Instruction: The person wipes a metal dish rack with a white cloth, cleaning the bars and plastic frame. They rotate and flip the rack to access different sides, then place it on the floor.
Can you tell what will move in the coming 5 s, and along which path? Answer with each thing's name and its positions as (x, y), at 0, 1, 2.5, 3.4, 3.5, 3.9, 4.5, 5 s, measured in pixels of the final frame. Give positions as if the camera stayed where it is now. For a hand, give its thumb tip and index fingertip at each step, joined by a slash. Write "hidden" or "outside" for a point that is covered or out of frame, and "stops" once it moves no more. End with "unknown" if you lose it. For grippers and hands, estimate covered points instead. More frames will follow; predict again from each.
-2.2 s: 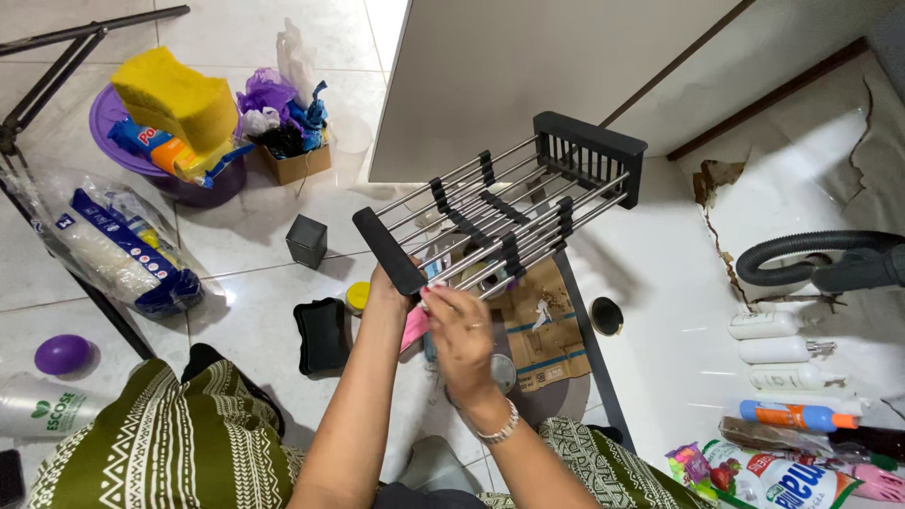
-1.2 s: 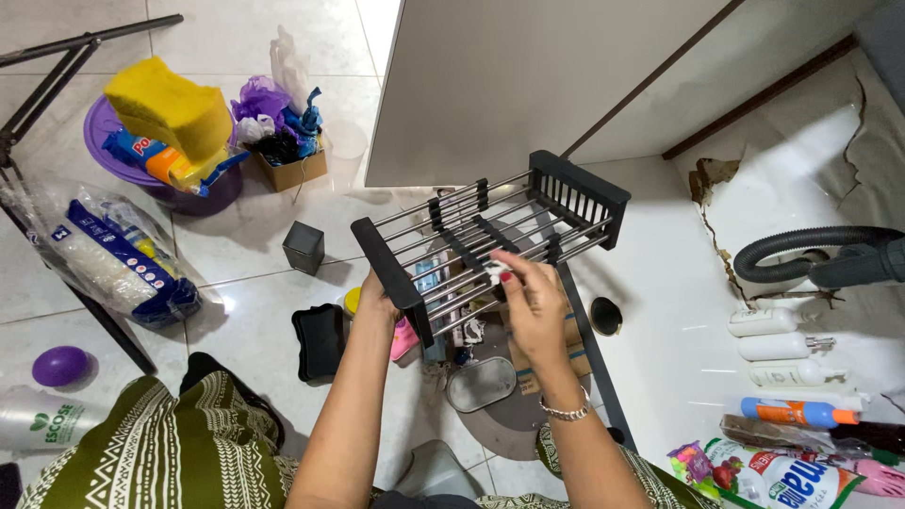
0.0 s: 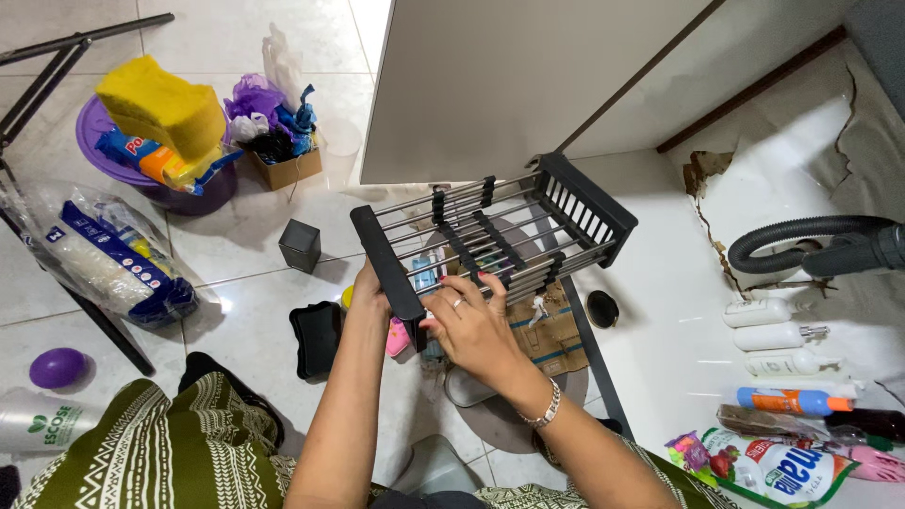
metal dish rack with black plastic ends: (493, 245) (477, 244) (474, 220) (471, 214) (475, 214) (479, 216) (467, 210) (464, 204)
small crumpled white cloth: (428, 317) (466, 291) (491, 279) (451, 286) (437, 303) (482, 273) (466, 282) (471, 276)
left hand: (376, 246)/(385, 258) (357, 239)/(380, 243) (377, 248)/(382, 258) (379, 257)/(384, 271) (381, 254)/(379, 272) (384, 258)/(381, 269) (364, 261)/(370, 263) (364, 259)/(369, 262)
right hand: (426, 326)/(423, 300) (470, 301)/(459, 281) (498, 285)/(498, 271) (451, 305)/(451, 289) (438, 315)/(438, 301) (478, 282)/(480, 265) (462, 287)/(461, 275) (470, 281)/(467, 268)

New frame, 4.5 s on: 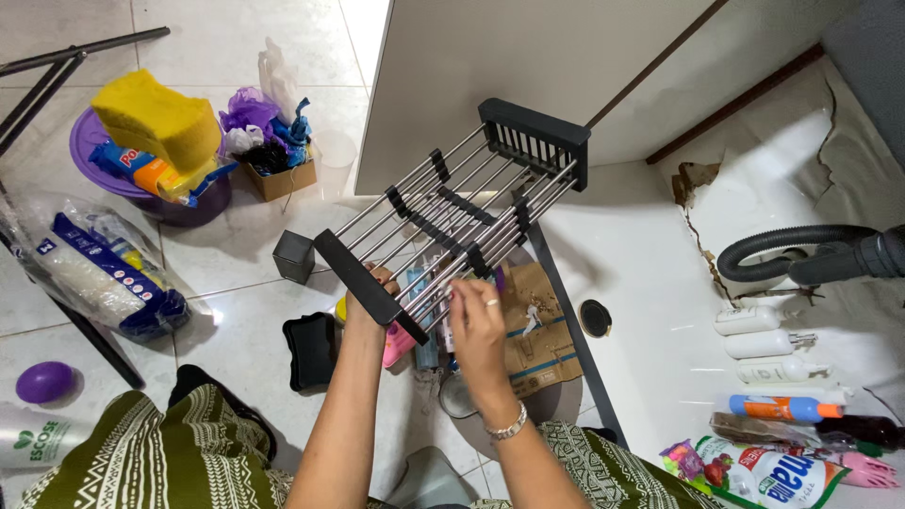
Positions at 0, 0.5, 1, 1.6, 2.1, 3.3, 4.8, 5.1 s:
small crumpled white cloth: (460, 287) (464, 282) (446, 302) (465, 275) (480, 253) (499, 252) (483, 246) (518, 225)
right hand: (455, 293)/(454, 280) (463, 287)/(461, 274) (448, 310)/(443, 296) (426, 334)/(418, 318) (474, 262)/(476, 257) (498, 255)/(501, 251) (479, 262)/(477, 251) (518, 235)/(515, 227)

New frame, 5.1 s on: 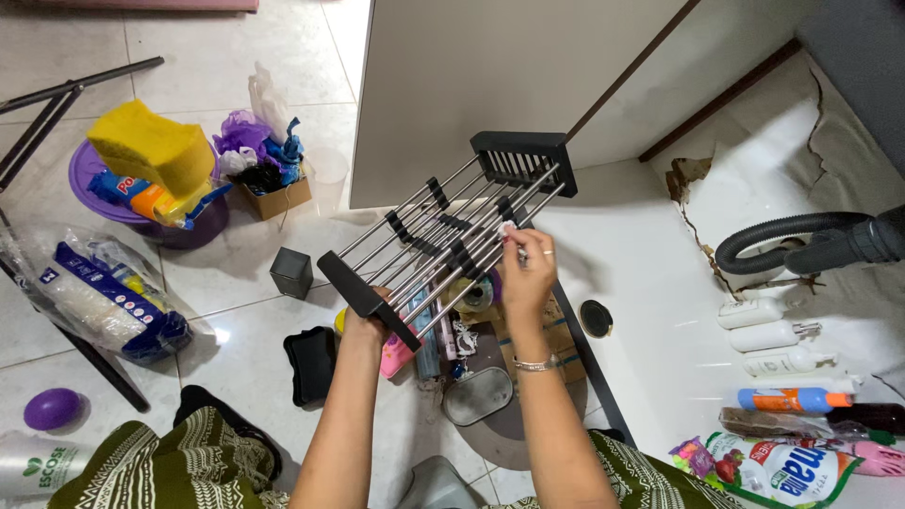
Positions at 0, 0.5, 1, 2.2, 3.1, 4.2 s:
metal dish rack with black plastic ends: (454, 233) (451, 233) (446, 221) (438, 229) (539, 277) (540, 312)
small crumpled white cloth: (508, 230) (508, 258) (485, 261) (494, 322) hidden hidden
left hand: (370, 286)/(368, 296) (371, 288)/(367, 304) (371, 283)/(379, 291) (337, 285)/(346, 285) (345, 274)/(382, 294) (426, 322)/(435, 326)
right hand: (508, 240)/(505, 232) (512, 266)/(508, 257) (486, 276)/(482, 261) (508, 310)/(495, 301) (588, 315)/(568, 284) (564, 271)/(560, 267)

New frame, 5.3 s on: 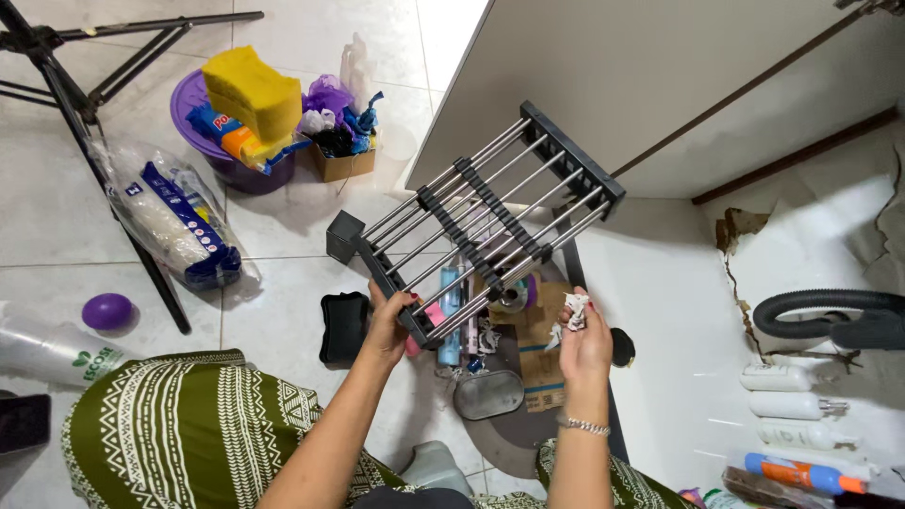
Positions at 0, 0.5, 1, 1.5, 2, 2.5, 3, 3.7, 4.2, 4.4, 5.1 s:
metal dish rack with black plastic ends: (488, 221) (499, 263) (501, 267) (501, 269) (492, 279) (501, 293) (504, 304) (503, 313) (481, 250) (427, 232) (447, 252)
small crumpled white cloth: (575, 311) (526, 260) (520, 258) (475, 259) (491, 264) (470, 257) (482, 247) (518, 256) (509, 323) (488, 337) (475, 287)
left hand: (410, 296)/(389, 271) (414, 303)/(390, 254) (425, 304)/(400, 252) (430, 303)/(405, 248) (435, 307)/(407, 254) (439, 318)/(416, 257) (445, 326)/(430, 262) (446, 329)/(426, 260) (409, 285)/(354, 237) (389, 276)/(307, 227) (465, 295)/(420, 243)
right hand: (587, 302)/(577, 285) (525, 263)/(531, 248) (517, 269)/(517, 259) (477, 271)/(476, 254) (498, 269)/(494, 253) (467, 272)/(464, 250) (489, 256)/(486, 225) (528, 269)/(522, 252) (526, 312)/(514, 309) (499, 324)/(488, 323) (459, 280)/(455, 274)

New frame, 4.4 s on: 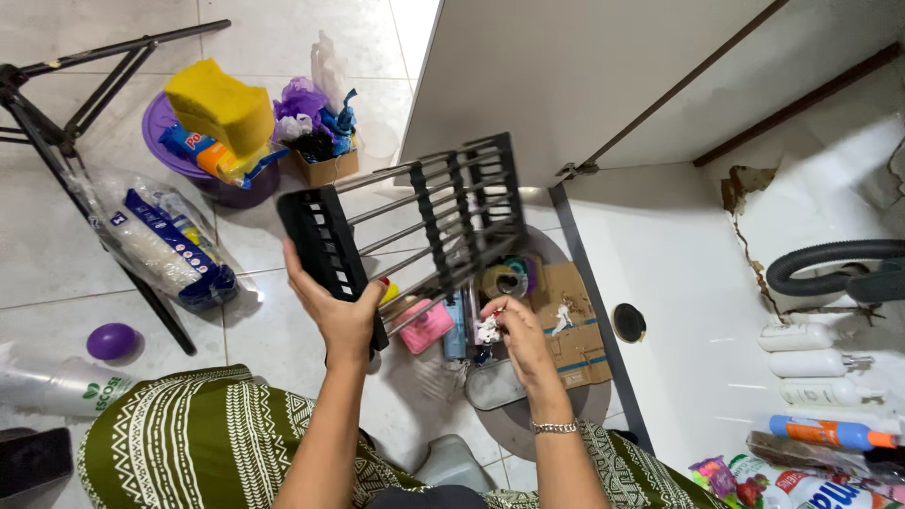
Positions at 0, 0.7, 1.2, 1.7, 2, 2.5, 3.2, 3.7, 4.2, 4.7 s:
metal dish rack with black plastic ends: (410, 233) (434, 251) (444, 256) (452, 253) stops
small crumpled white cloth: (488, 329) (470, 281) (502, 242) (495, 235) (471, 225) (461, 248) (462, 246) (464, 243) (450, 250) (460, 269)
left hand: (377, 283)/(286, 244) (458, 291)/(404, 246) (421, 267)/(424, 258) (415, 255)/(425, 255) (423, 257)/(432, 260) (424, 254)/(434, 261) (427, 255)/(433, 261) (426, 257)/(431, 267) (426, 260)/(430, 268) (419, 255)/(424, 267)
right hand: (497, 316)/(486, 315) (452, 275)/(448, 269) (510, 235)/(503, 218) (501, 237)/(497, 223) (474, 231)/(471, 219) (463, 251)/(457, 240) (463, 247)/(463, 240) (464, 249)/(467, 243) (451, 250)/(451, 242) (465, 271)/(465, 265)

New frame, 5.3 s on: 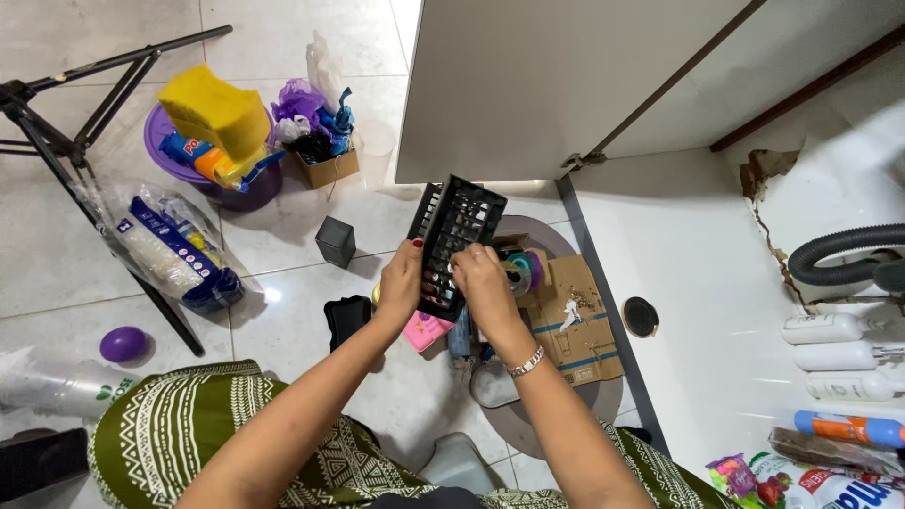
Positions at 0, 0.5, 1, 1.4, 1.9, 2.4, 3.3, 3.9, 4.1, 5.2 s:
metal dish rack with black plastic ends: (452, 246) (453, 239) (451, 243) (448, 252) (444, 255) stops
small crumpled white cloth: (454, 266) (470, 245) (446, 244) (480, 223) (455, 223) (481, 237) (465, 207) (486, 210) (492, 211) (484, 219)
left hand: (416, 242)/(424, 258) (424, 244)/(432, 257) (417, 246)/(426, 253) (414, 260)/(425, 264) (420, 267)/(428, 280) (418, 269)/(424, 276) (417, 270)/(422, 278) (416, 266)/(417, 274) (402, 261)/(407, 268) (410, 260)/(409, 268)
right hand: (457, 268)/(454, 263) (470, 243)/(470, 238) (448, 253)/(446, 244) (485, 221)/(483, 214) (456, 225)/(458, 218) (482, 228)/(481, 224) (468, 213)/(468, 204) (475, 228)/(473, 210) (494, 200)/(489, 204) (499, 232)/(498, 212)

